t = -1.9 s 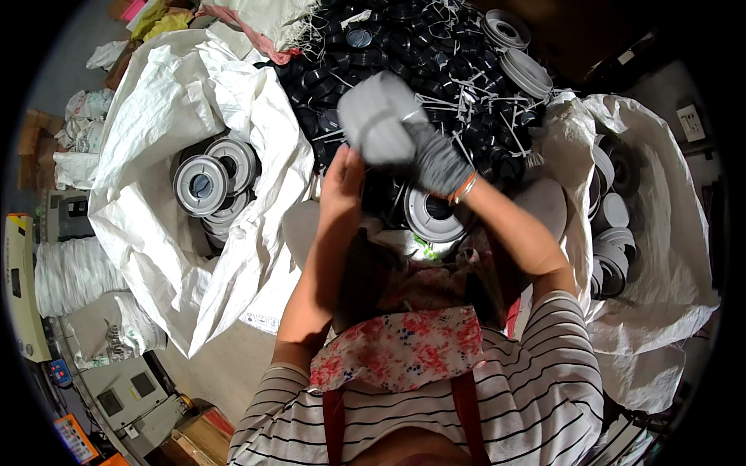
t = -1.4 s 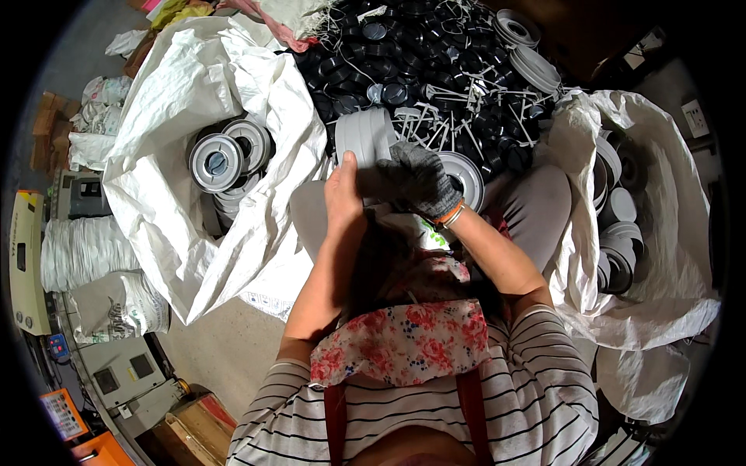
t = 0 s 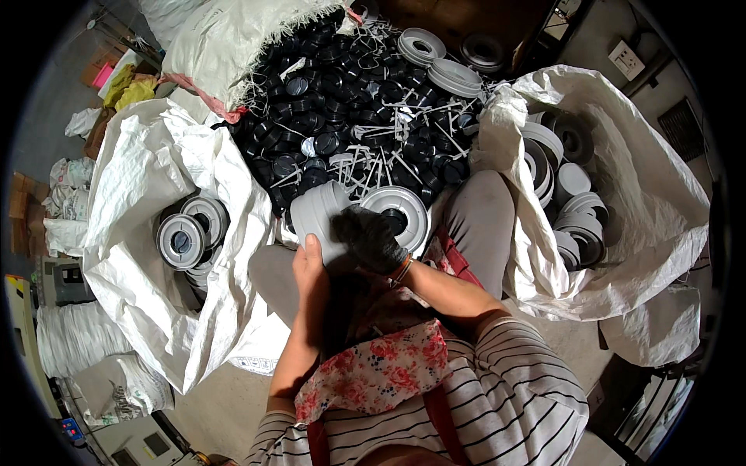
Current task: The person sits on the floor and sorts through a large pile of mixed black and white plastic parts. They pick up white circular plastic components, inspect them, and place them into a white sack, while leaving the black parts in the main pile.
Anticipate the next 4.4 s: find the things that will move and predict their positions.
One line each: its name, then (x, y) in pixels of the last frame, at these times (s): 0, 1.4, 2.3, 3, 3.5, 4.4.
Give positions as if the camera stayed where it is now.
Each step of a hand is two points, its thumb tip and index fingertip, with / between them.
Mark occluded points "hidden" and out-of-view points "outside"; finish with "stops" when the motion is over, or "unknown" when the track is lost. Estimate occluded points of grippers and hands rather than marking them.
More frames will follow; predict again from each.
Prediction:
grey plastic ring lid: (310, 226) (316, 239) (281, 229) (313, 223) (321, 238) (322, 247)
grey plastic ring lid: (335, 219) (339, 227) (342, 126) (327, 130) stops
black plastic screw cap: hidden hidden hidden (322, 214) (329, 237) (329, 246)
left hand: (309, 236)/(320, 232) (293, 219)/(325, 223) (279, 244)/(275, 231) (299, 238)/(314, 224) (306, 251)/(316, 239) (317, 265)/(321, 260)
right hand: (336, 228)/(332, 225) (339, 246)/(341, 239) (370, 114)/(349, 101) (332, 227)/(328, 187) (334, 257)/(319, 231) (336, 262)/(323, 239)

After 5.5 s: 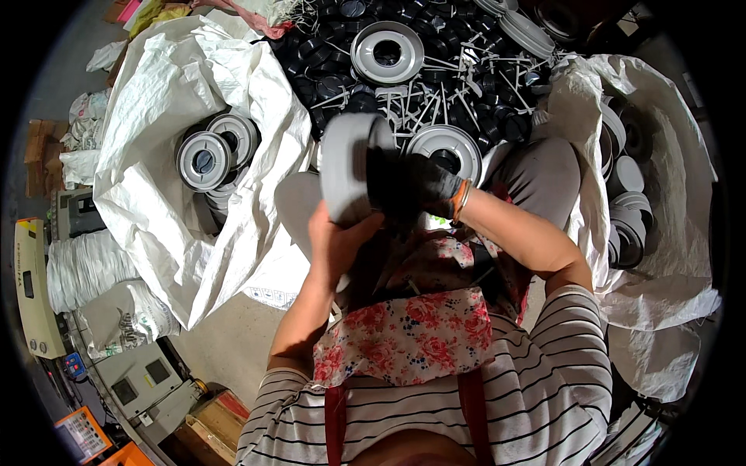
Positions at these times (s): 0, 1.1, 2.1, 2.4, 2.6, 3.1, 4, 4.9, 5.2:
grey plastic ring lid: (356, 169) (231, 159) stops
grey plastic ring lid: (387, 52) (387, 52) (387, 52) (387, 52) (387, 52) (387, 52) (312, 119) (360, 151) (354, 144)
grey plastic ring lid: (444, 160) (344, 145) (366, 154) (353, 150) (348, 152) (283, 122) hidden hidden hidden
black plastic screw cap: (382, 171) (228, 159) (228, 159) (228, 159) (228, 159) (228, 159) hidden hidden hidden
black plastic screw cap: hidden hidden hidden hidden hidden hidden (358, 105) (370, 154) (369, 142)
left hand: (364, 210)/(348, 189) (342, 156)/(349, 150) (373, 184)/(374, 173) (373, 185)/(365, 170) (371, 188)/(361, 170) (323, 173)/(280, 145) (319, 118)/(308, 117) (350, 161)/(354, 149) (360, 163)/(348, 147)
right hand: (380, 191)/(367, 172) (491, 103)/(490, 100) (381, 154)/(372, 158) (371, 170)/(367, 164) (368, 187)/(364, 169) (359, 151)/(351, 140) (362, 122)/(364, 116) (366, 166)/(365, 137) (368, 148)/(363, 150)

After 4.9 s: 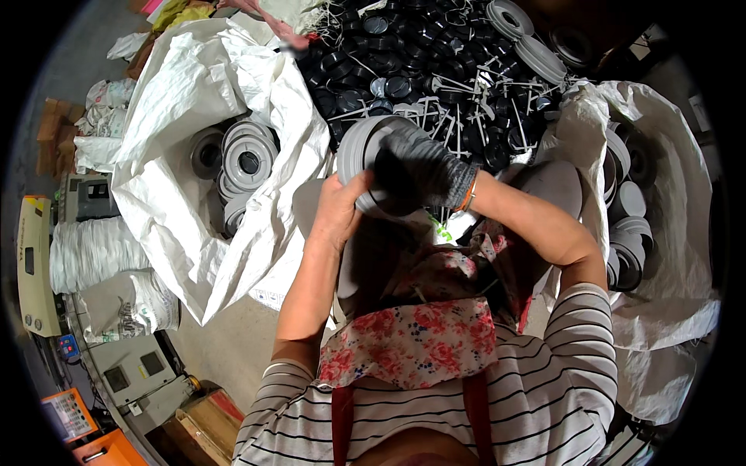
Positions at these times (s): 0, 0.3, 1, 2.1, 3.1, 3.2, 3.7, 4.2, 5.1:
grey plastic ring lid: (379, 164) (374, 157) (233, 150) (210, 190) stops
grey plastic ring lid: (509, 19) (509, 19) (509, 19) (463, 16) (462, 141) stops
grey plastic ring lid: (541, 59) (541, 59) (541, 59) (477, 17) (366, 89) (352, 94) (331, 87) (365, 105) (369, 182)
grey plastic ring lid: (571, 45) (571, 45) (571, 45) (571, 45) (603, 57) (561, 45) (498, 11) stops
black plastic screw cap: hidden hidden hidden hidden hidden hidden hidden (372, 100) (380, 188)
left hand: (372, 173)/(375, 162) (381, 176)/(370, 160) (297, 157)/(235, 148) (395, 103)/(389, 94) (371, 92)/(363, 89) (370, 89)/(361, 86) (357, 85)/(329, 87) (350, 116)/(358, 114) (355, 196)/(365, 184)
right hand: (385, 179)/(386, 152) (388, 163)/(383, 164) (417, 118)/(422, 99) (496, 49)/(487, 40) (564, 66)/(566, 52) (549, 65)/(548, 57) (434, 40)/(416, 30) (372, 100)/(373, 79) (380, 196)/(377, 175)

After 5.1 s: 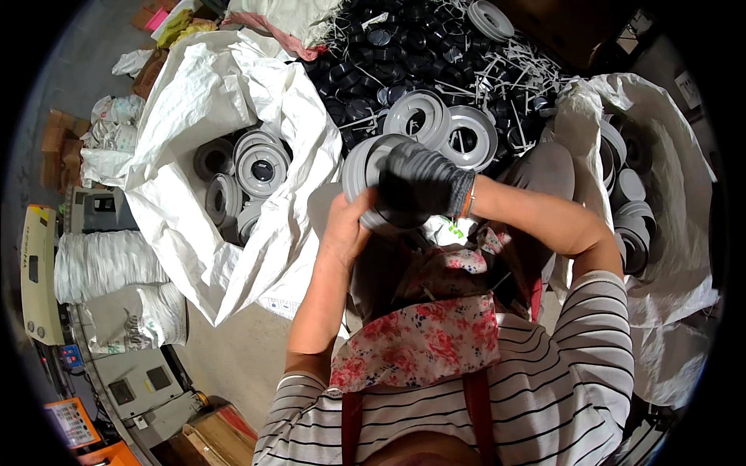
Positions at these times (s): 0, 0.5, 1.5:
grey plastic ring lid: (382, 182) (303, 149) (246, 180)
grey plastic ring lid: (416, 121) (416, 121) (378, 135)
black plastic screw cap: (394, 186) (344, 183) (247, 180)
left hand: (372, 191)/(380, 181) (341, 187)/(293, 160) (383, 133)/(380, 130)
right hand: (394, 192)/(391, 172) (381, 176)/(383, 150) (424, 113)/(427, 100)

